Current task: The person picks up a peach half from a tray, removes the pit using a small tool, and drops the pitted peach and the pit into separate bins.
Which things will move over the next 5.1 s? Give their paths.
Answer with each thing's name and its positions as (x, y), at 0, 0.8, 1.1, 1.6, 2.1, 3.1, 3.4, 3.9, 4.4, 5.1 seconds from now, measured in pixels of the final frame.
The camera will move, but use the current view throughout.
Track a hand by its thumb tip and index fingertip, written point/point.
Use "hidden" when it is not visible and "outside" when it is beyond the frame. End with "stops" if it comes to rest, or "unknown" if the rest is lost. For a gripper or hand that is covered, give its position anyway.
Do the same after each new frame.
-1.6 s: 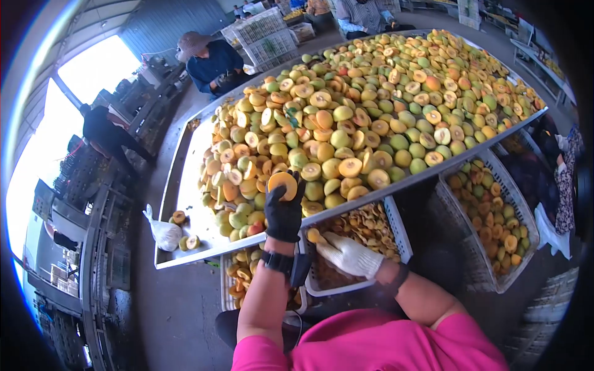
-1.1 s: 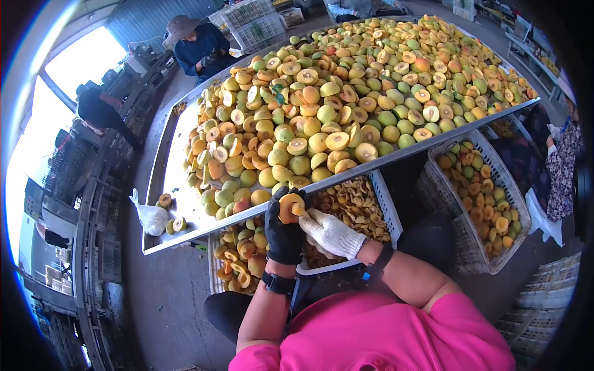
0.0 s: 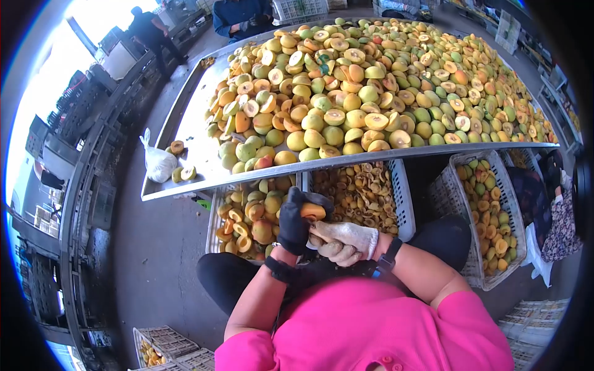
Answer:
small pitting tool with wooden handle: (316, 231) (306, 220) (317, 216) (319, 216) (312, 222) (302, 247) (297, 249) stops
left hand: (296, 191)/(322, 203) (273, 216)/(236, 203) (268, 184)/(246, 180) (277, 178)/(270, 171) (280, 217)/(277, 193) (264, 209)/(254, 192) (214, 247)/(208, 239) (212, 240)/(209, 231) (212, 239)/(208, 235) (213, 245)/(211, 237)
right hand: (319, 222)/(321, 244) (304, 231)/(307, 233) (313, 225)/(316, 230) (315, 221)/(319, 229) (307, 232)/(313, 236) (297, 257)/(301, 250) (290, 258)/(299, 257) (287, 256)/(294, 257) stops

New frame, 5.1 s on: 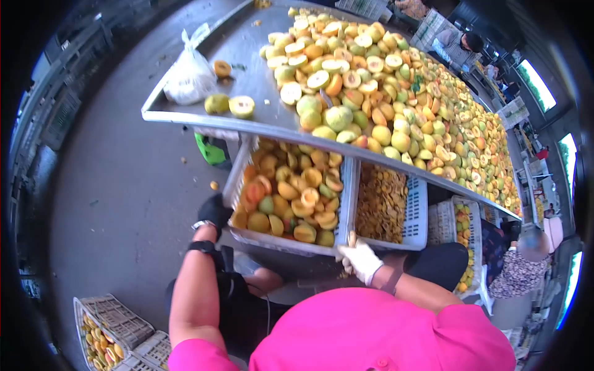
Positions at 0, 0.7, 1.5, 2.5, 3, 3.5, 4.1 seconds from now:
small pitting tool with wooden handle: (352, 238) (339, 252) (441, 157) stops
left hand: (230, 211)/(225, 198) (225, 223)/(218, 207) (333, 162)/(328, 157) (320, 204)/(316, 177) (290, 157)/(279, 151) (312, 164)/(307, 158) (346, 111)/(339, 94)
right hand: (338, 248)/(341, 249) (330, 263)/(331, 263) (434, 164)/(437, 161) (428, 164)/(428, 164) stops

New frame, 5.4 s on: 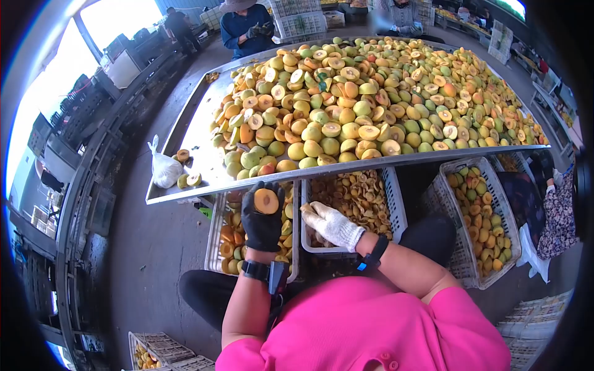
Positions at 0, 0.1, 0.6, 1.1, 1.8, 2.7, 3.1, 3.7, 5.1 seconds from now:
small pitting tool with wooden handle: (307, 210) (307, 214) (303, 210) (296, 227) (300, 235) (297, 259) (290, 238) (311, 220) (384, 157)
white plastic crate of pitted peach halves: (249, 230) (249, 230) (249, 230) (249, 230) (249, 230) (253, 233) (252, 221) (254, 216) (254, 216)
peach half: (266, 201) (276, 207) (294, 209) (288, 219) (284, 209) hidden hidden hidden hidden
left hand: (257, 192)/(261, 183) (286, 202)/(279, 189) (291, 203)/(293, 190) (267, 201)/(290, 205) (268, 193)/(285, 195) (273, 285)/(271, 280) (277, 269)/(271, 260) (279, 243)/(273, 230) (341, 116)/(340, 110)
right hand: (303, 215)/(308, 218) (303, 219)/(306, 222) (307, 222)/(303, 221) (293, 230)/(299, 246) (304, 225)/(302, 246) (289, 270)/(295, 265) (286, 249)/(290, 252) (304, 235)/(306, 230) (372, 163)/(372, 162)

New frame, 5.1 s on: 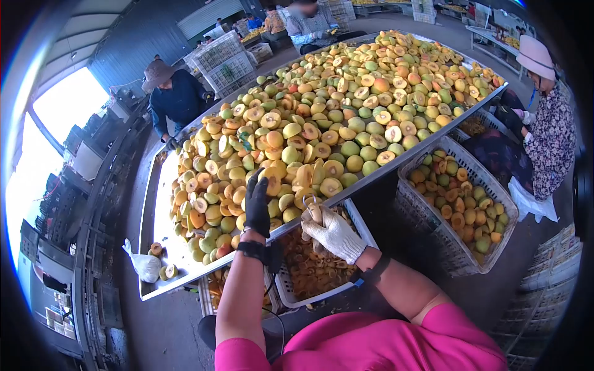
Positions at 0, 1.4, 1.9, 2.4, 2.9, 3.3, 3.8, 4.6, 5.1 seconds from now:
small pitting tool with wooden handle: (315, 211) (270, 270) (269, 281) (255, 298) (267, 300) (268, 302) (275, 273) (265, 266) (267, 271)
peach half: (269, 181) (259, 264) (259, 275) (253, 288) (265, 290) (264, 284) hidden hidden hidden
peach half: hidden hidden hidden hidden hidden hidden hidden (224, 246) (256, 268)
left hand: (264, 180)/(263, 172) (251, 264)/(254, 253) (250, 265)/(256, 258) (238, 275)/(246, 270) (251, 273)/(270, 279) (243, 268)/(260, 269) (217, 254)/(208, 245) (225, 252)/(218, 237) (264, 267)/(252, 254)
right hand: (303, 224)/(304, 221) (272, 285)/(270, 275) (266, 288)/(271, 289) (258, 300)/(272, 313) (265, 302)/(276, 316) (268, 295)/(274, 312) (280, 266)/(276, 282) (268, 268)/(268, 282) (265, 276)/(267, 282)

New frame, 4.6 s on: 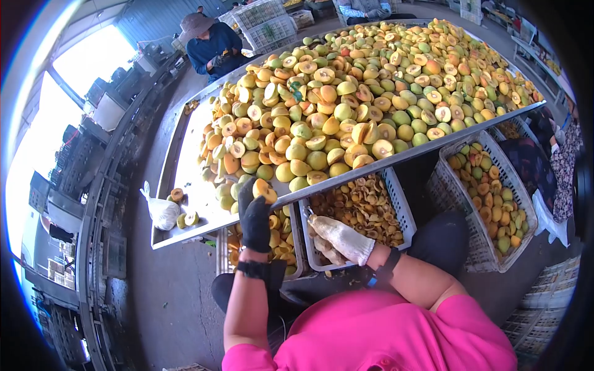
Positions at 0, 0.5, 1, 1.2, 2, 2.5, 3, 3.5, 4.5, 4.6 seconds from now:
small pitting tool with wooden handle: (312, 217) (310, 223) (309, 228) (308, 238) (323, 227) (320, 231) (312, 221) (315, 220) (312, 250) (311, 252)
peach half: (265, 192) (298, 218) (300, 223) (300, 229) hidden hidden hidden hidden hidden hidden
peach half: hidden (271, 196) (271, 196) (271, 196) (271, 196) (272, 191) (284, 201) (305, 215) (299, 233) (284, 232)
left hand: (265, 198)/(258, 182) (308, 219)/(296, 203) (294, 216)/(304, 207) (284, 210)/(305, 213) (253, 218)/(256, 210) (269, 197)/(272, 185) (281, 200)/(283, 195) (310, 213)/(307, 204) (274, 214)/(295, 217) (252, 213)/(273, 216)
right hand: (315, 220)/(312, 236) (309, 228)/(307, 237) (309, 232)/(310, 246) (306, 242)/(313, 257) (329, 219)/(320, 238) (324, 219)/(315, 241) (312, 226)/(310, 236) (314, 225)/(316, 228) (314, 241)/(316, 264) (315, 243)/(317, 264)

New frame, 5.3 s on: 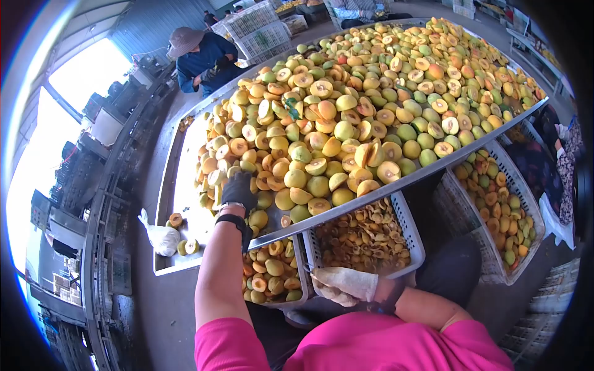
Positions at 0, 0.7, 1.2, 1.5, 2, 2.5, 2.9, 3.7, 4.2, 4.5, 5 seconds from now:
small pitting tool with wooden handle: (314, 275) (313, 264) (319, 247) (318, 246) (318, 257) (321, 251) (318, 257) (313, 263) (312, 275) (313, 274) (313, 286)
peach half: hidden (239, 198) (302, 239) (308, 244) (307, 246) (310, 244) (306, 247) (305, 253) (307, 266) (309, 266) (316, 275)
left hand: (252, 196)/(249, 175) (226, 196)/(233, 188) (315, 242)/(299, 229) (297, 242)/(301, 225) (303, 246)/(298, 232) (316, 245)/(302, 225) (294, 245)/(302, 228) (305, 252)/(291, 234) (291, 246)/(312, 253) (300, 255)/(310, 249) (305, 259)/(324, 264)
right hand: (317, 273)/(323, 291) (313, 265)/(314, 279) (317, 261)/(321, 256) (318, 260)/(321, 255) (316, 262)/(312, 268) (320, 258)/(323, 259) (317, 267)/(323, 261) (311, 268)/(312, 277) (312, 279)/(322, 294) (313, 277)/(317, 291) (314, 286)/(324, 301)

